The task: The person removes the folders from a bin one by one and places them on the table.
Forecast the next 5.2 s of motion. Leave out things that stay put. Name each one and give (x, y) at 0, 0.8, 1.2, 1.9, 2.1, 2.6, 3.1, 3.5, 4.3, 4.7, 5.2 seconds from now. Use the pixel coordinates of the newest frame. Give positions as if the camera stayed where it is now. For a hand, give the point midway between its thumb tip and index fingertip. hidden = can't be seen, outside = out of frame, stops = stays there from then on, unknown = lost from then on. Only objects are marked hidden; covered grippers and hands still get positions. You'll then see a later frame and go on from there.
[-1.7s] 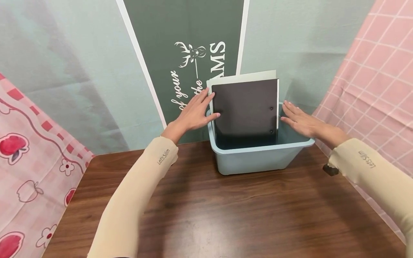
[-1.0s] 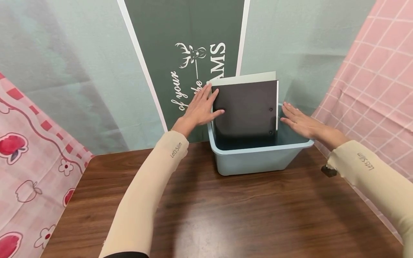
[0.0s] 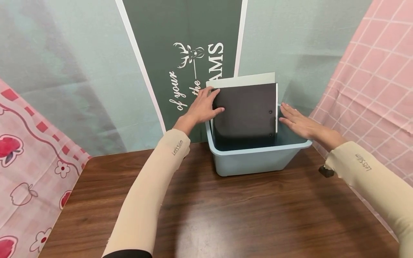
left hand: (226, 97) (221, 99) (218, 99) (215, 99) (216, 99) (218, 98) (225, 99) (232, 106) (236, 114) stops

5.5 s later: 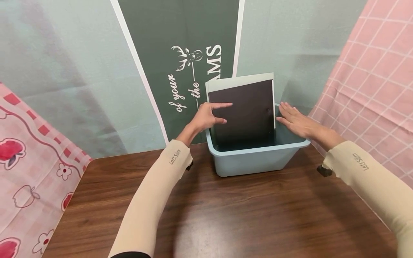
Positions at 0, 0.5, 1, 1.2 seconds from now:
black folder: (243, 115) (241, 112) (236, 106) (233, 101)
left hand: (234, 113) (229, 110) (224, 101) (221, 97)

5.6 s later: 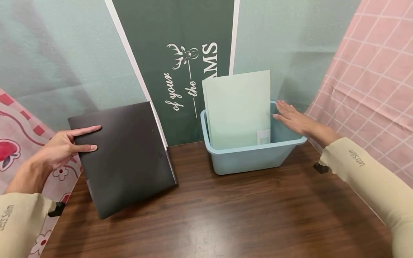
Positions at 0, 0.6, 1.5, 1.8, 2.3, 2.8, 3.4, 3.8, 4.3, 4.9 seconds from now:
black folder: (124, 157) (126, 167) (123, 176) (119, 181) (116, 180) (115, 181) (106, 185) (102, 187) stops
left hand: (99, 137) (104, 144) (106, 155) (107, 159) (106, 158) (107, 163) (98, 166) (92, 168) (92, 169) (96, 168)

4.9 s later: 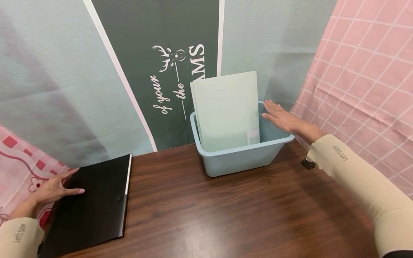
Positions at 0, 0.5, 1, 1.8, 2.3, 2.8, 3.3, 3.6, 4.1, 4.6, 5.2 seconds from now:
left hand: (80, 181) (102, 178) (106, 187) (103, 187) (97, 188) (96, 187) (100, 177) (106, 168) (127, 155) (142, 145) (156, 135)

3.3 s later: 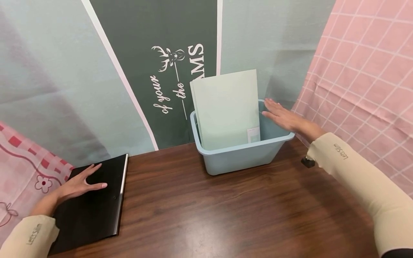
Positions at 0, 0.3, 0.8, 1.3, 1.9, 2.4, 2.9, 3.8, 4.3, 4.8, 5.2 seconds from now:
left hand: (103, 176) (108, 166) (129, 154) (143, 145) (156, 135) (166, 127) (175, 119) (188, 110) (194, 104) (200, 101) (205, 100)

